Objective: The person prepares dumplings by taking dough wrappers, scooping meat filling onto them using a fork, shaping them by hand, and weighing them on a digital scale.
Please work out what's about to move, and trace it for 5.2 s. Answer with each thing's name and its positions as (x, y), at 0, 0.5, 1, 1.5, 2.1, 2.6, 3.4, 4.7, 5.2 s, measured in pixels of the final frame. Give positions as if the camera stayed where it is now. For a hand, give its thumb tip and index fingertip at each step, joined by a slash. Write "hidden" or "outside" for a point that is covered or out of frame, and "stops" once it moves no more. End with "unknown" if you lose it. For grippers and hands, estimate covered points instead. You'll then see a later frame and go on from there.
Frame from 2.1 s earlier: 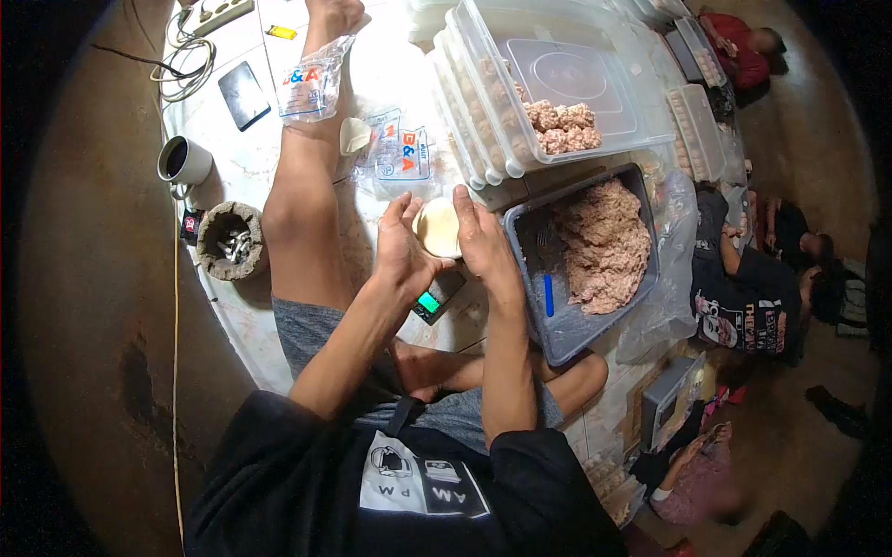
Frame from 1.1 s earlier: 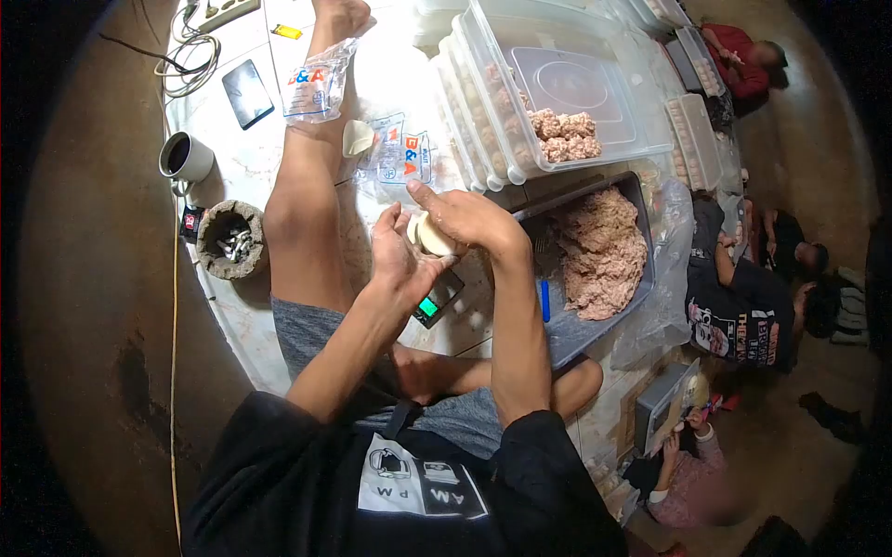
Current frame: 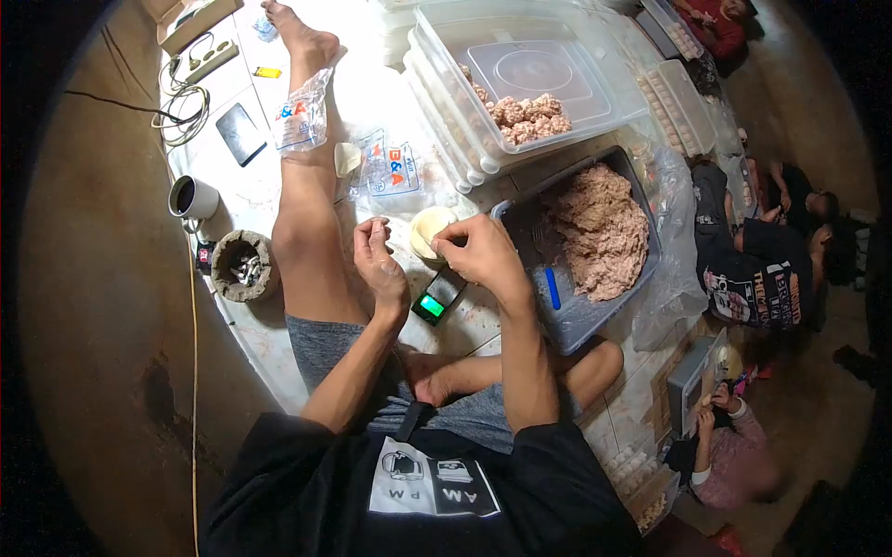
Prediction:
blue-handled fork: (549, 270) (549, 270) (549, 270) (552, 275) (556, 280) (535, 259) hidden (549, 229) (514, 305)
round dough wrapper / dumpling: hidden hidden (434, 222) (549, 235) (505, 277) (520, 275) (499, 268) (506, 273) (496, 274)
left hand: (374, 225)/(386, 224) (386, 224)/(391, 221) (392, 222)/(398, 220) (432, 242)/(443, 240) (509, 280)/(510, 278) (521, 272)/(522, 274) (497, 276)/(511, 254) (489, 245)/(512, 244) (463, 235)/(511, 257)
right hand: (439, 243)/(440, 241) (425, 247)/(437, 240) (433, 242)/(440, 237) (574, 241)/(558, 235) (562, 280)/(568, 280) (543, 270)/(546, 267) (556, 219)/(553, 223) (557, 237)/(556, 233) (523, 310)/(523, 303)

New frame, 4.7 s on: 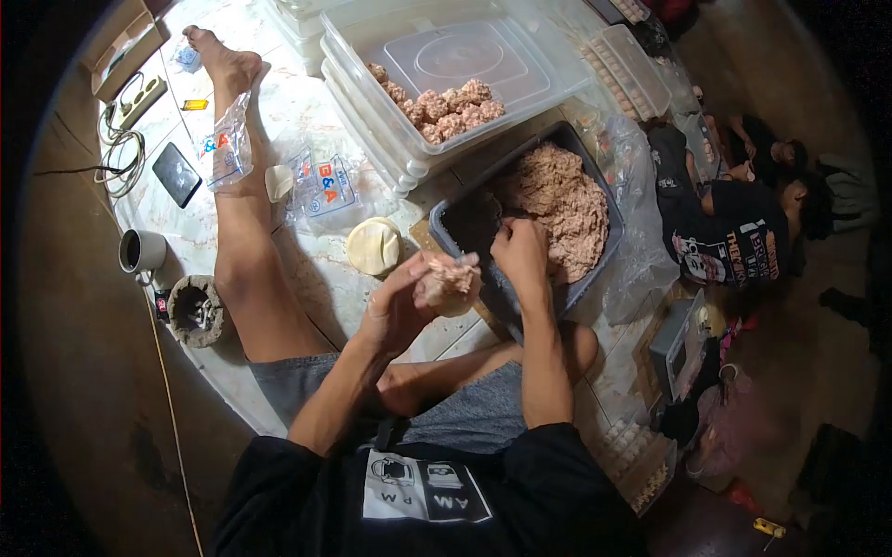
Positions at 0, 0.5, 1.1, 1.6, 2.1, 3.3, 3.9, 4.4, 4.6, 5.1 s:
blue-handled fork: (499, 220) (470, 310) (467, 309) (533, 282) hidden (474, 320) (526, 214) (527, 265) (528, 219) (529, 255)
round dough wrapper / dumpling: (447, 284) (442, 282) (444, 288) (435, 289) (432, 293) (431, 288) (431, 298) (435, 303) (434, 304) (426, 294)
left hand: (424, 258)/(451, 250) (400, 247)/(456, 260) (399, 254)/(454, 266) (421, 260)/(442, 271) (421, 264)/(446, 273) (394, 258)/(440, 271) (414, 266)/(445, 272) (420, 270)/(445, 283) (423, 272)/(445, 285) (405, 264)/(437, 275)
right hand: (506, 228)/(505, 224) (476, 316)/(475, 308) (473, 320)/(474, 314) (540, 283)/(540, 275) (504, 216)/(507, 214) (481, 323)/(479, 319) (522, 236)/(523, 225) (536, 275)/(534, 255) (530, 232)/(531, 221) (535, 268)/(532, 253)

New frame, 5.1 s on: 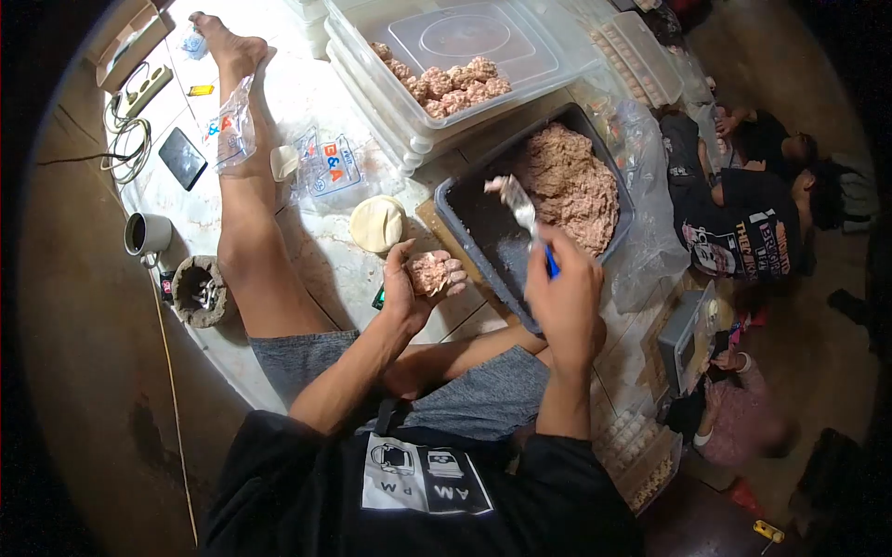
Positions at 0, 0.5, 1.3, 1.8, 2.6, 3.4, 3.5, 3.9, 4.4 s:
blue-handled fork: (535, 233) (463, 299) (526, 275) (489, 311) (488, 317) (516, 292) (508, 298) (526, 304) (516, 298)
round dough wrapper / dumpling: (431, 273) (434, 273) (462, 300) (455, 290) (445, 284) (451, 260) (440, 266) (425, 259) (456, 276)
left hand: (410, 243)/(442, 254) (402, 241)/(451, 253) (473, 291)/(476, 280) (462, 306)/(460, 282) (487, 305)/(465, 279) (483, 281)/(463, 271) (487, 285)/(455, 272) (473, 277)/(451, 262) (472, 296)/(463, 283)
right hand: (541, 246)/(538, 230) (469, 307)/(469, 301) (498, 290)/(497, 294) (478, 310)/(478, 304) (479, 325)/(479, 328) (518, 309)/(515, 303) (510, 316)/(506, 311) (530, 310)/(530, 311) (526, 305)/(526, 312)

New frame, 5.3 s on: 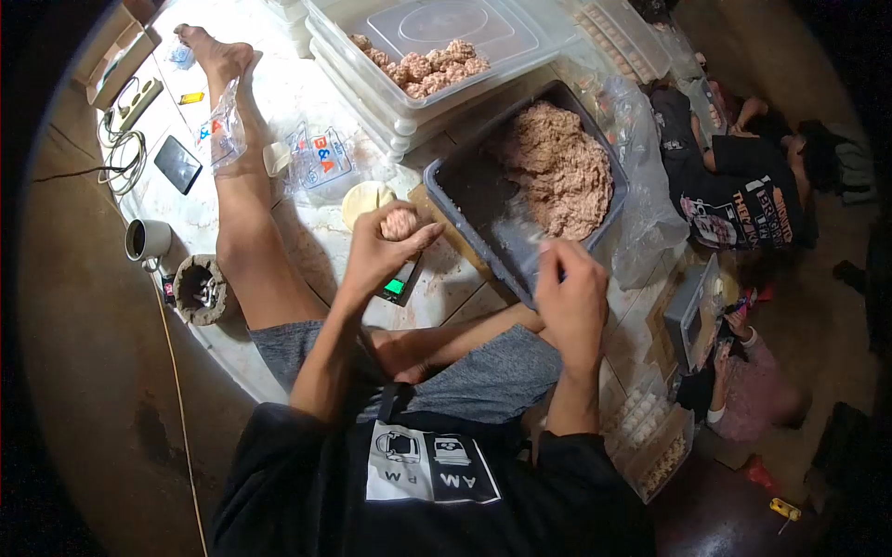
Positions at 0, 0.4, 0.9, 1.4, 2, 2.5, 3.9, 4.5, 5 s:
blue-handled fork: (541, 242) (490, 300) (521, 211) hidden hidden (499, 208) (487, 267) (482, 272) (515, 244)
round dough wrapper / dumpling: (399, 224) (399, 236) (432, 251) (434, 237) (418, 245) (415, 245) (424, 259) (431, 256) (430, 251)
left hand: (437, 229)/(426, 222) (442, 232)/(415, 245) (466, 254)/(453, 251) (462, 246)/(447, 240) (460, 255)/(443, 251) (458, 248)/(441, 252) (445, 271)/(426, 264) (444, 268)/(438, 256) (462, 261)/(442, 253)
right hand: (549, 248)/(547, 246) (493, 306)/(497, 306) (526, 217)/(525, 207) (497, 194)/(500, 193) (496, 181)/(500, 181) (504, 206)/(506, 203) (498, 278)/(492, 265) (496, 284)/(487, 264) (522, 256)/(520, 243)

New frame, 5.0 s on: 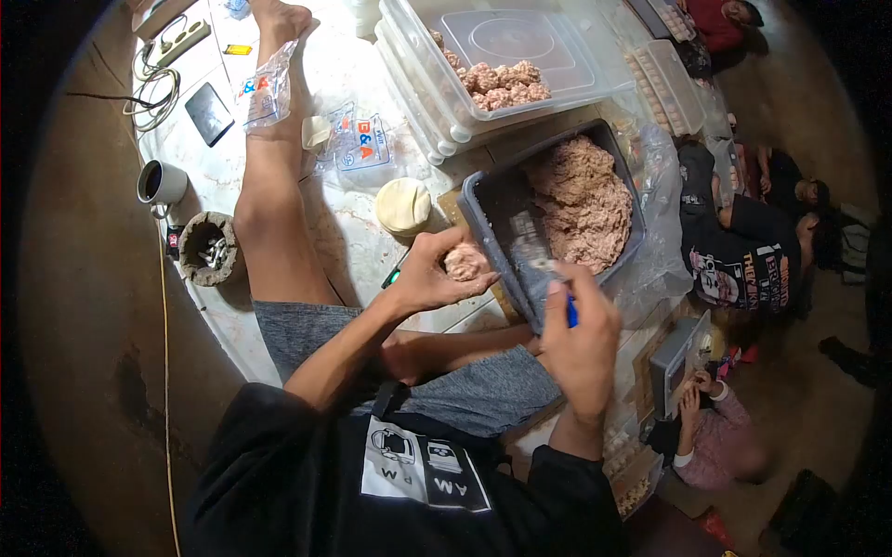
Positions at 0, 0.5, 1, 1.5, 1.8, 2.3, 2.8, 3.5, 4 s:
blue-handled fork: (551, 273) (566, 279) (592, 284) (594, 285) (575, 270) (569, 266) (554, 275) (541, 279) (506, 293)
round dough wrapper / dumpling: (466, 262) (466, 272) (476, 281) (418, 242) (417, 253) (423, 258) stops
round dough wrapper / dumpling: hidden hidden hidden hidden hidden hidden (414, 203) (369, 173) (479, 264)
left hand: (491, 277)/(473, 265) (484, 293)/(473, 274) (489, 307)/(477, 288) (461, 252)/(435, 247) (438, 258)/(428, 249) (438, 274)/(430, 255) (435, 218)/(432, 201) (344, 160)/(361, 152) (450, 215)/(507, 240)
right hand: (555, 286)/(554, 273) (575, 289)/(575, 281) (601, 298)/(601, 282) (582, 301)/(589, 291) (571, 279)/(569, 283) (553, 273)/(551, 280) (556, 283)/(556, 286) (551, 286)/(544, 277) (512, 297)/(511, 301)

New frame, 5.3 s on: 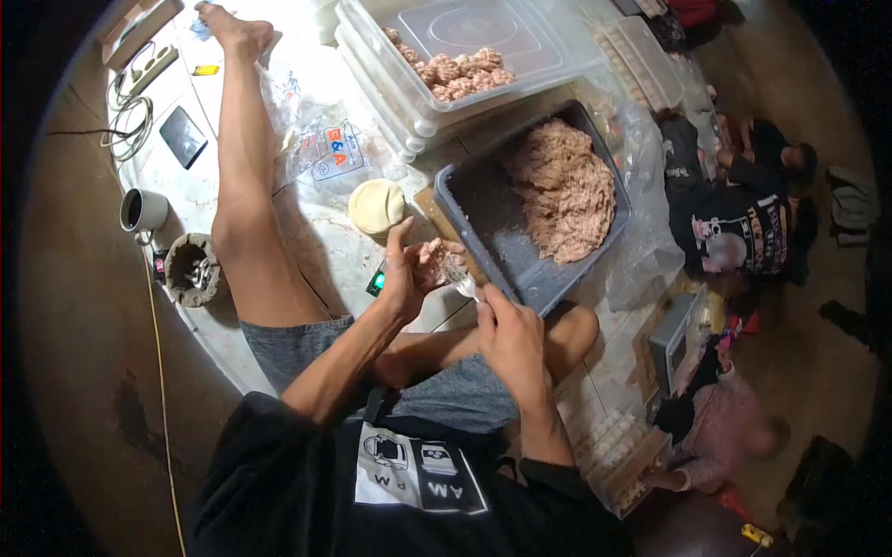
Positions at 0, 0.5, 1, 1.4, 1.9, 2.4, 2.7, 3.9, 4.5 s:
blue-handled fork: (477, 295) (476, 296) (508, 290) (528, 276) (489, 296) (501, 301) (504, 297) (534, 302) (498, 302)
round dough wrapper / dumpling: (438, 263) (436, 265) (437, 261) (473, 291) (454, 272) (447, 238) (444, 253) (463, 270) (466, 271)
left hand: (408, 217)/(459, 245) (407, 214)/(461, 243) (415, 214)/(458, 240) (483, 281)/(483, 268) (464, 294)/(468, 262) (481, 278)/(468, 235) (479, 283)/(470, 243) (482, 294)/(470, 265) (462, 284)/(464, 266)
right hand: (485, 303)/(484, 292) (485, 297)/(484, 291) (492, 290)/(499, 281) (507, 284)/(503, 294) (487, 304)/(482, 299) (502, 309)/(501, 304) (503, 316)/(501, 310) (538, 305)/(538, 306) (506, 302)/(506, 307)

